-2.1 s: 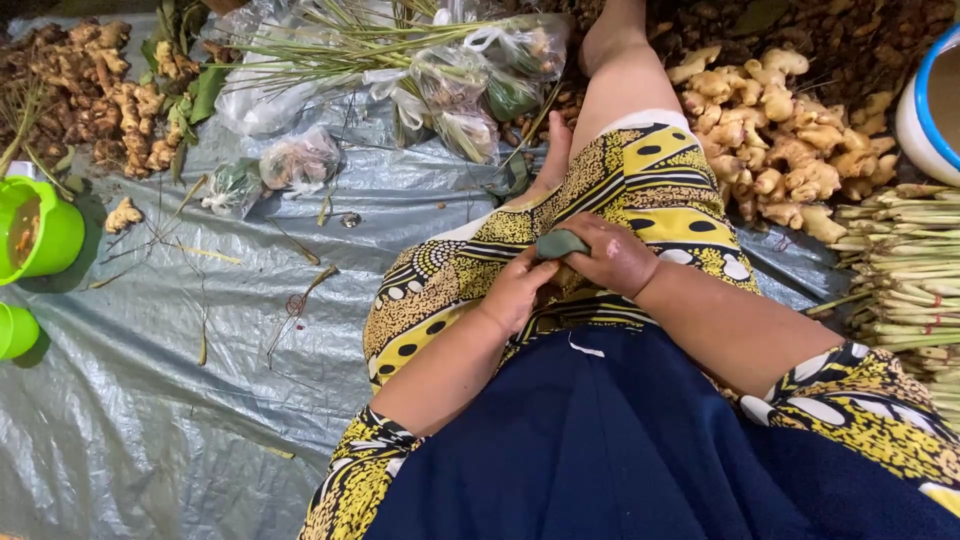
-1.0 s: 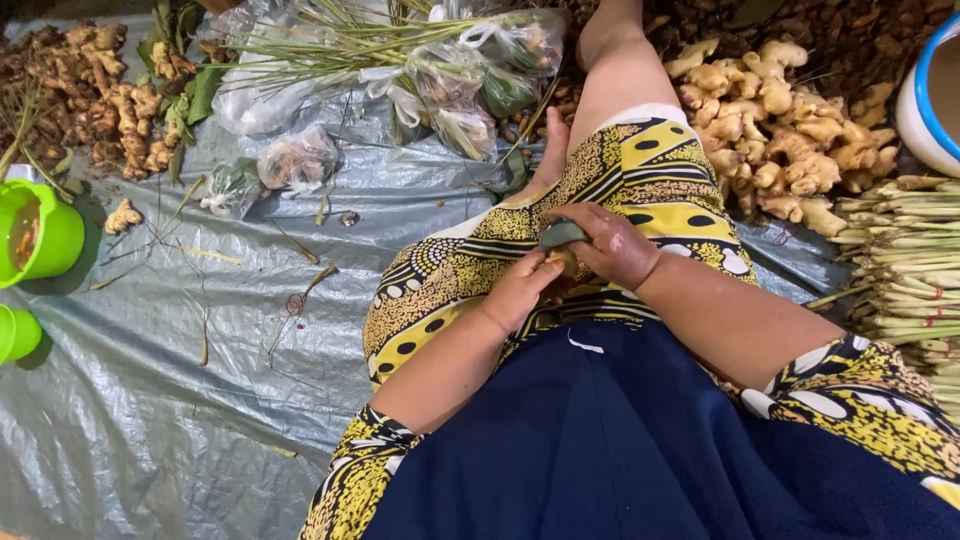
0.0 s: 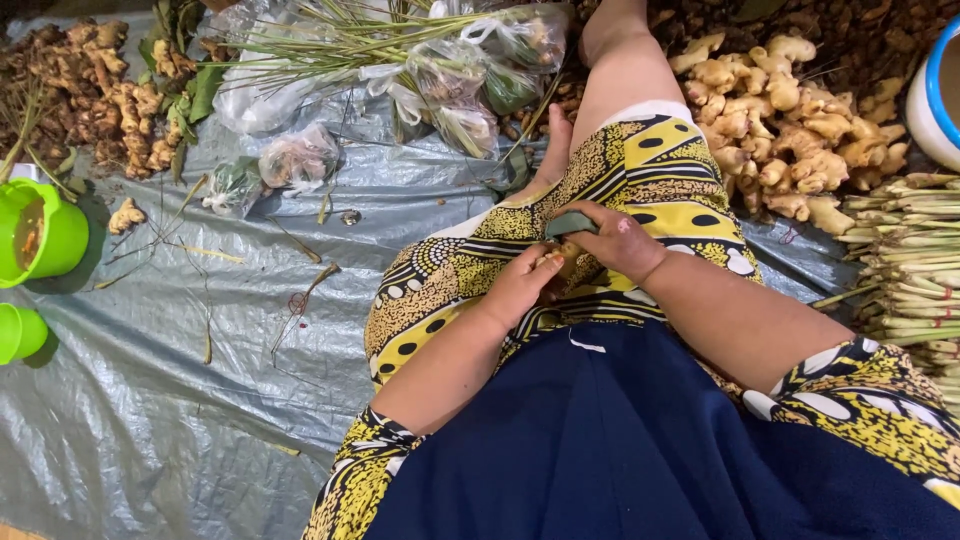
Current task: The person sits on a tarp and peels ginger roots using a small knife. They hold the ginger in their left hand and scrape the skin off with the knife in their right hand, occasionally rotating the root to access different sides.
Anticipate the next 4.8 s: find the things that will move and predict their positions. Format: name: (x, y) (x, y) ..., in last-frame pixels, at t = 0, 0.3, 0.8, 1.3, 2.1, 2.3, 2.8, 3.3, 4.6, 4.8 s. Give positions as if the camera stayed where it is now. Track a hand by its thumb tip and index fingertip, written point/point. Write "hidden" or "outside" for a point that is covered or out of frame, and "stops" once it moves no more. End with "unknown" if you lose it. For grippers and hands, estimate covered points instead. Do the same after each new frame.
gray-green scouring pad: (569, 225) (561, 238) (563, 236) (550, 254) (548, 250) (537, 281) (543, 263) (547, 259) (559, 241) (558, 240)
knobby ginger root: (557, 256) (549, 271) (551, 265) (518, 242) (533, 288) (521, 283) (528, 287) (535, 289) (546, 276) (547, 274)
left hand: (562, 259)/(560, 250) (541, 248)/(546, 231) (547, 248)/(546, 224) (525, 239)/(517, 214) (520, 230)/(550, 252) (507, 227)/(534, 241) (509, 224)/(543, 239) (537, 240)/(553, 254) (546, 253)/(556, 245) (548, 255)/(551, 241)
right hand: (571, 235)/(554, 210) (568, 248)/(547, 218) (570, 239)/(551, 208) (558, 255)/(532, 228) (566, 259)/(535, 217) (552, 285)/(514, 248) (554, 267)/(531, 236) (563, 269)/(547, 240) (563, 248)/(549, 227) (563, 247)/(551, 225)

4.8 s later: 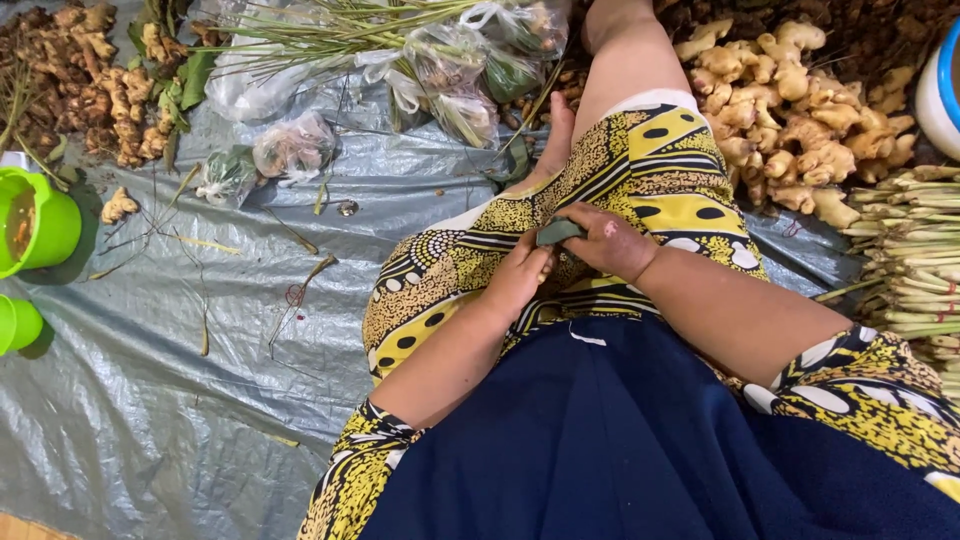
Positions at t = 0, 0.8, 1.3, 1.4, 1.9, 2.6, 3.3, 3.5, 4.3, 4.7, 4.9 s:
gray-green scouring pad: (558, 231) (558, 234) (565, 216) (566, 217) (567, 229) (572, 216) stops
knobby ginger root: (546, 266) (548, 270) (553, 260) stops

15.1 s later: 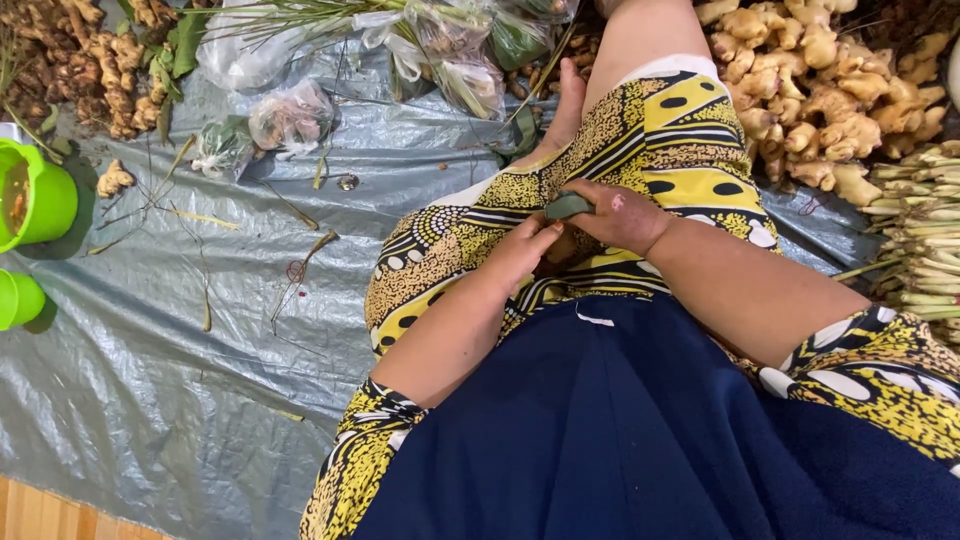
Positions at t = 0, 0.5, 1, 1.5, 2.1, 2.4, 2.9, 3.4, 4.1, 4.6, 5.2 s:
gray-green scouring pad: (566, 206) (567, 205) (568, 205) (568, 206) (573, 200) (624, 156) (585, 195) (587, 197) (619, 170) (614, 170) (578, 218)
knobby ginger root: (561, 246) (563, 244) (567, 244) (568, 245) (570, 242) (564, 207) (566, 222) (564, 218) (559, 202) (572, 214) (547, 206)
left hand: (565, 223)/(554, 214) (564, 222)/(557, 214) (575, 224)/(557, 218) (575, 224)/(559, 215) (564, 225)/(566, 223) (556, 209)/(561, 205) (565, 225)/(569, 217) (565, 230)/(568, 214) (557, 226)/(560, 196) (566, 230)/(566, 205) (520, 194)/(551, 187)
right hand: (573, 216)/(555, 192) (574, 215)/(556, 191) (577, 216)/(558, 191) (579, 216)/(558, 192) (580, 213)/(566, 189) (616, 158)/(600, 149) (582, 199)/(567, 183) (575, 217)/(570, 170) (607, 178)/(593, 142) (602, 179)/(599, 166) (566, 230)/(566, 204)

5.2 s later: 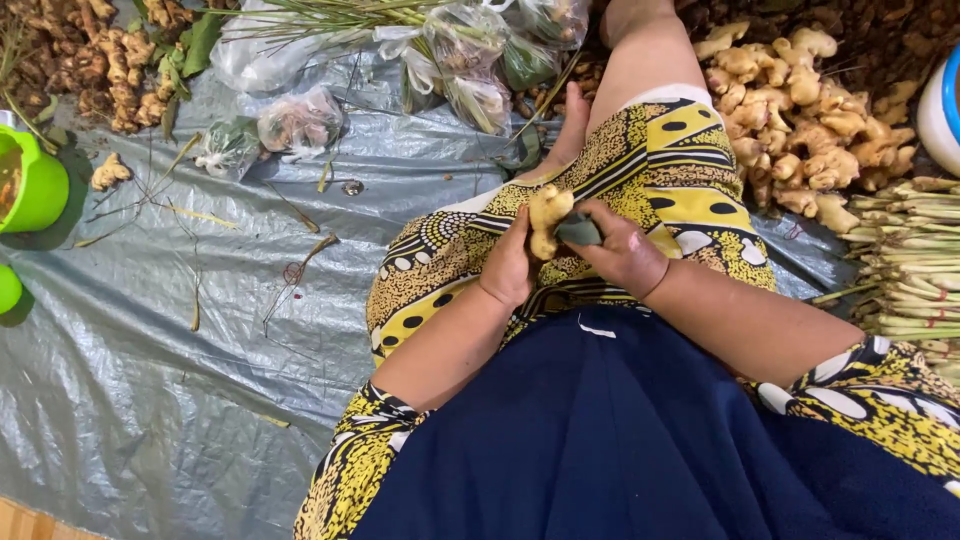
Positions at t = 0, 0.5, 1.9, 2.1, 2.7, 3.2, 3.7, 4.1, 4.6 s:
gray-green scouring pad: (578, 229) (586, 214) (591, 213) (592, 216) (645, 169) (595, 215) (641, 169) (595, 204) (614, 191)
knobby ginger root: (547, 218) (552, 219) (563, 227) (566, 231) (572, 222) (567, 223) (584, 219) (574, 230) (564, 211)
left hand: (522, 204)/(551, 200) (563, 235)/(564, 212) (579, 244)/(565, 213) (581, 250)/(566, 217) (580, 241)/(569, 212) (579, 245)/(564, 211) (586, 243)/(575, 206) (582, 241)/(574, 220) (564, 217)/(548, 176)
right hand: (565, 241)/(566, 216) (572, 233)/(572, 200) (597, 227)/(574, 206) (602, 227)/(576, 209) (642, 173)/(622, 162) (605, 220)/(581, 206) (632, 177)/(616, 164) (590, 211)/(582, 206) (602, 204)/(591, 175)

